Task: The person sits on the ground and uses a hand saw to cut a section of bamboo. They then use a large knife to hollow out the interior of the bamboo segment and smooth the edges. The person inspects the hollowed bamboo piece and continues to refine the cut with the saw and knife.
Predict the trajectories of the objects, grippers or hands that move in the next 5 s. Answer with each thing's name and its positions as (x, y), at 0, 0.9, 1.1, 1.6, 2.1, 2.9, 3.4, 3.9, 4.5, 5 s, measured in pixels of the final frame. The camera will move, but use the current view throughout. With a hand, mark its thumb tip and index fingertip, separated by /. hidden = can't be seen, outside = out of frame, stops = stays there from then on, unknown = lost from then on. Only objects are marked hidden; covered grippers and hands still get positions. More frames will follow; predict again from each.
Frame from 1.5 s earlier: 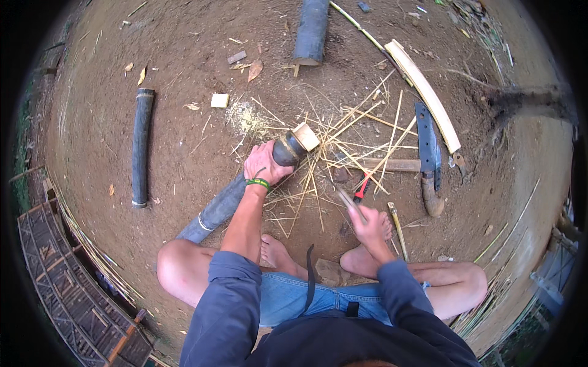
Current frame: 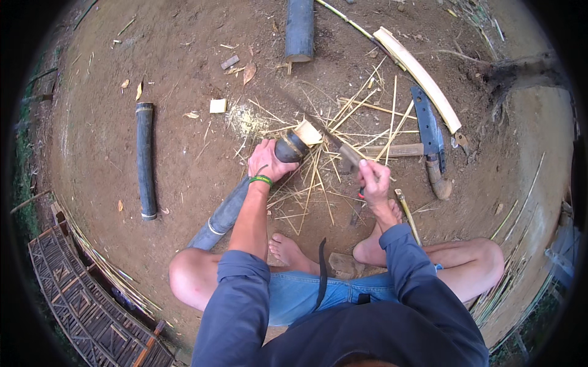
hand saw with wooden handle: (326, 134) (384, 94) (384, 94) (383, 87) (356, 160) (346, 188) (338, 176) (351, 192) (362, 205) (345, 182)
right hand: (359, 160)/(358, 173) (322, 157)/(323, 155) (335, 150)/(339, 149) (387, 133)/(395, 125) (374, 189)/(376, 189) (358, 202)/(363, 200) (355, 199)/(356, 197) (360, 200)/(363, 198) (368, 208)/(367, 208) (353, 195)/(353, 193)

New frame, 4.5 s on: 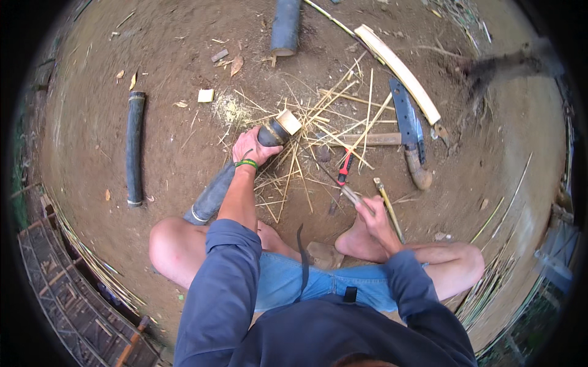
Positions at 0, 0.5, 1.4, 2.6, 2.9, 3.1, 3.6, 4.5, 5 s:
long dark bamboo pole with notched end: (224, 181) (225, 180) (226, 181) (194, 190) (142, 222) (113, 263) hidden hidden hidden
hand saw with wooden handle: (333, 179) (314, 154) (369, 158) (371, 180) (371, 180) (371, 180) (371, 180) (371, 180) hidden
large knife with holes in the blade: (407, 134) (407, 134) (407, 134) (399, 124) (346, 88) (205, 116) (53, 230) hidden hidden
left hand: (281, 149)/(260, 130) (281, 150)/(261, 130) (282, 151)/(261, 130) (235, 147)/(217, 117) (178, 137)/(142, 118) (106, 165)/(68, 161) unknown
right hand: (345, 195)/(345, 196) (331, 182)/(331, 181) (374, 183)/(378, 181) (387, 122)/(389, 131) (319, 117)/(330, 107) (200, 158)/(215, 132) (67, 251)/(70, 222) unknown

